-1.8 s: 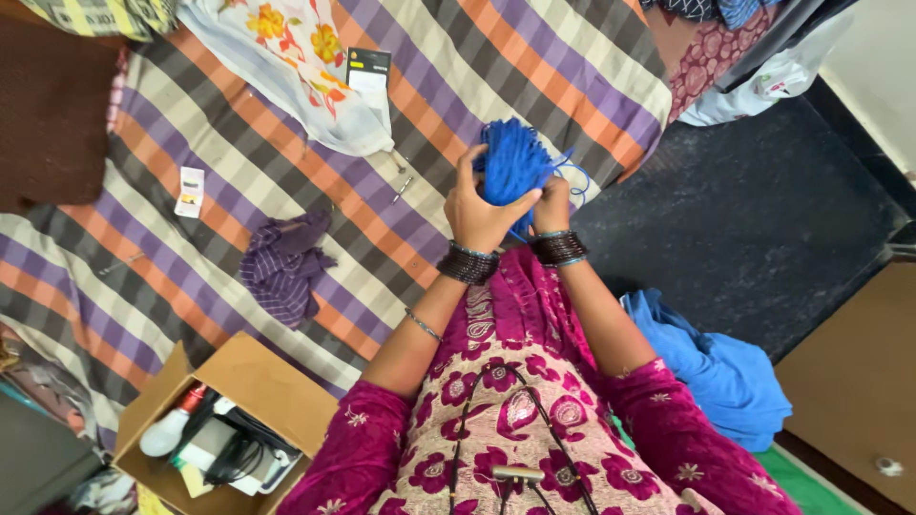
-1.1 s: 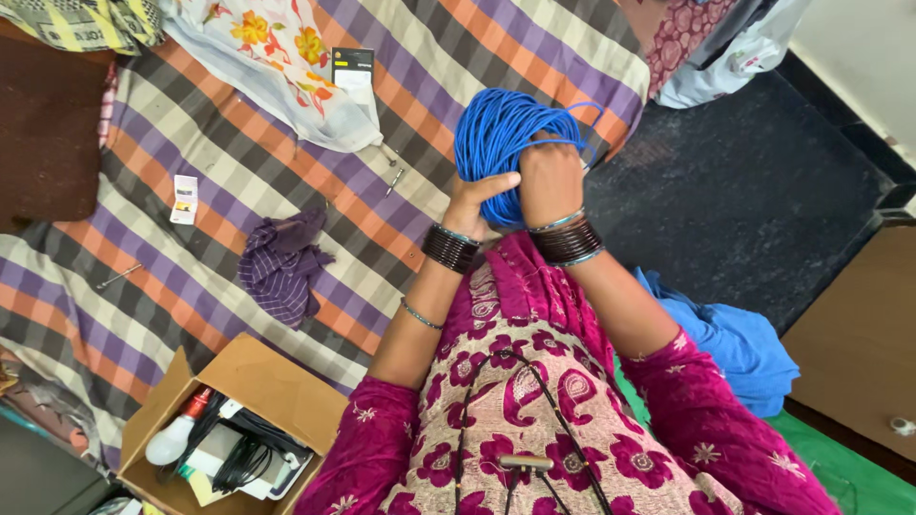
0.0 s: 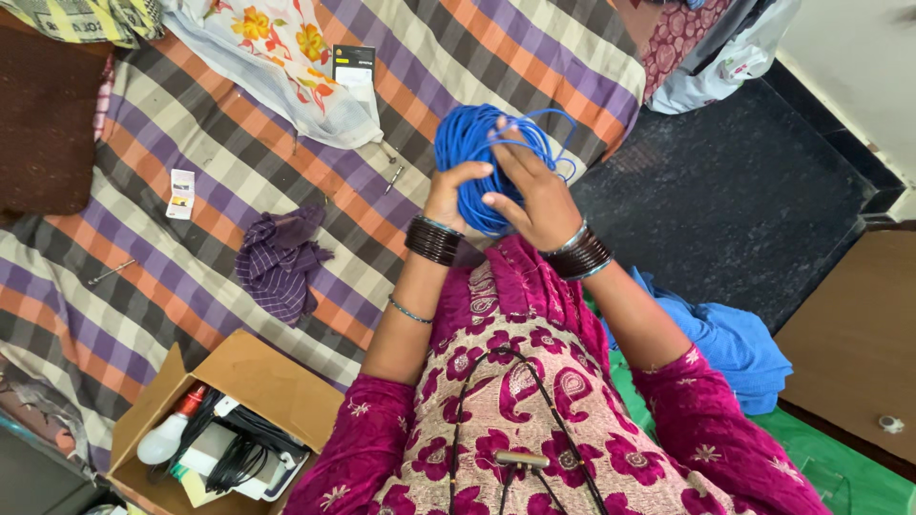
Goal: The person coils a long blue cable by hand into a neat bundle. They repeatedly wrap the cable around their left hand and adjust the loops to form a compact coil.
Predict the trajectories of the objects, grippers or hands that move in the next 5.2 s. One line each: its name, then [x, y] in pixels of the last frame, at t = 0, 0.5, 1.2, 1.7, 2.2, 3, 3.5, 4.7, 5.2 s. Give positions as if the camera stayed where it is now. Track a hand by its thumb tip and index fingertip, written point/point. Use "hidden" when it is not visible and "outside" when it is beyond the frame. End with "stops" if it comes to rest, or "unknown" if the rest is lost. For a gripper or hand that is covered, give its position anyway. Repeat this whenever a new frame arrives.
large blue cable coil: [490, 164] [483, 160] [477, 127] [390, 66] [467, 55] [507, 78] [573, 147] [556, 126] [476, 61]
left hand: [484, 169]/[490, 140] [473, 171]/[477, 137] [460, 140]/[462, 111] [429, 53]/[381, 37] [528, 97]/[454, 66] [553, 131]/[494, 83] [563, 132]/[572, 114] [516, 138]/[539, 99] [459, 49]/[453, 31]
right hand: [488, 204]/[496, 138] [562, 143]/[564, 141] [505, 146]/[507, 153] [520, 184]/[523, 174] [546, 163]/[535, 148] [581, 166]/[566, 145] [577, 95]/[574, 79] [581, 108]/[579, 104] [575, 190]/[556, 190]

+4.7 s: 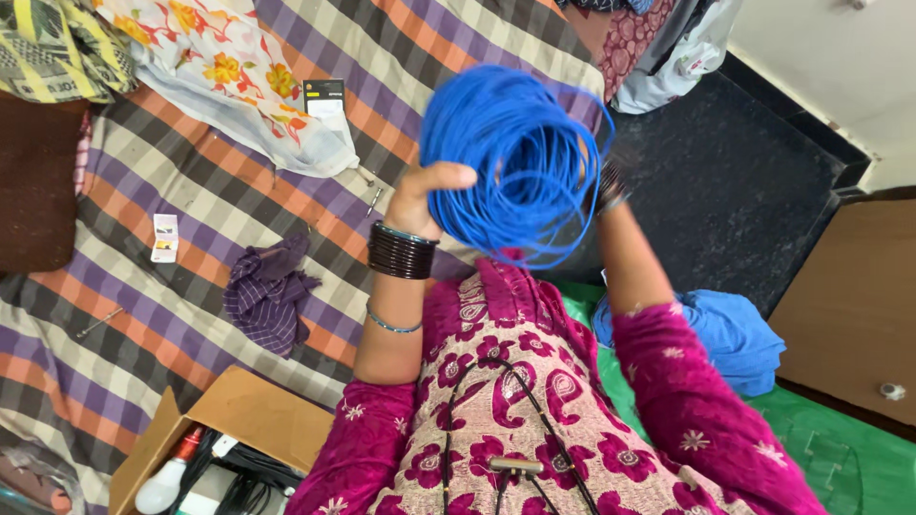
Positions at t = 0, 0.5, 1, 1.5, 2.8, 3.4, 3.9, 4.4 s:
large blue cable coil: [505, 162] [415, 114] [408, 112] [452, 131] [460, 190] [435, 145] [363, 134] [397, 164]
small blue cable coil: hidden [507, 261] [509, 243] hidden hidden hidden hidden [459, 220]
left hand: [468, 176]/[488, 138] [407, 100]/[401, 84] [460, 111]/[415, 86] [486, 149]/[467, 109] [466, 228]/[475, 162] [417, 187]/[413, 106] [402, 118]/[366, 119] [452, 184]/[416, 164]
right hand: [537, 138]/[535, 134] [535, 217]/[518, 218] [532, 212]/[514, 195] [479, 189]/[473, 126] [498, 99]/[499, 90] [480, 157]/[485, 151] [463, 225]/[463, 197] [487, 217]/[459, 196]

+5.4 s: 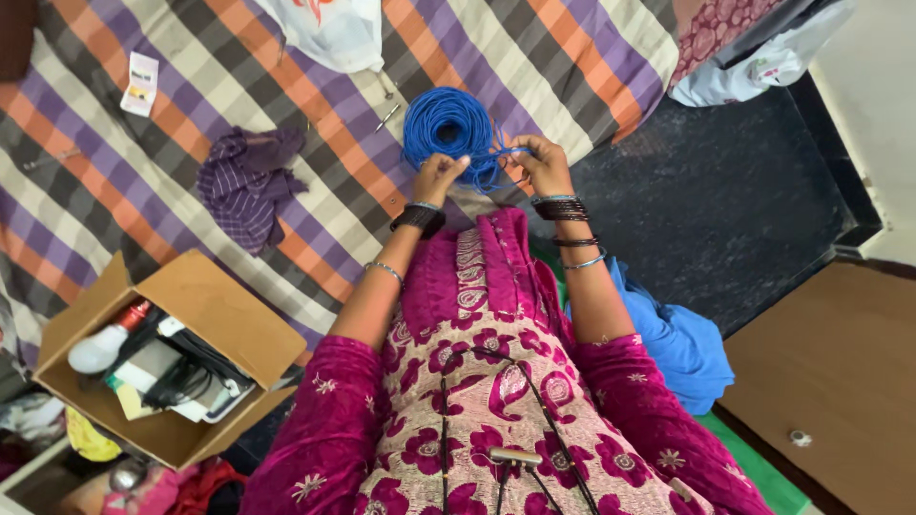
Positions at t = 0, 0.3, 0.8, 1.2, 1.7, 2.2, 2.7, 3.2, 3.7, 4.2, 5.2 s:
small blue cable coil: [482, 172] [494, 171] [554, 174] [579, 161] [578, 161] [605, 148] [647, 131] [657, 122] [669, 126] [646, 122] [611, 158]
left hand: [467, 160]/[455, 166] [513, 192]/[466, 156] [554, 178]/[548, 174] [572, 170]/[564, 166] [571, 169]/[559, 152] [601, 159]/[591, 141] [652, 139]/[624, 124] [588, 136]/[587, 119] [594, 105]/[590, 101] [570, 133]/[564, 117] [560, 120]/[556, 112]
right hand: [516, 152]/[511, 146] [534, 157]/[526, 154] [596, 121]/[585, 117] [620, 108]/[603, 73] [610, 104]/[588, 68] [637, 81]/[615, 32] [647, 134]/[637, 105] [662, 108]/[650, 100] [676, 106]/[654, 105] [649, 103]/[636, 86] [605, 150]/[594, 141]

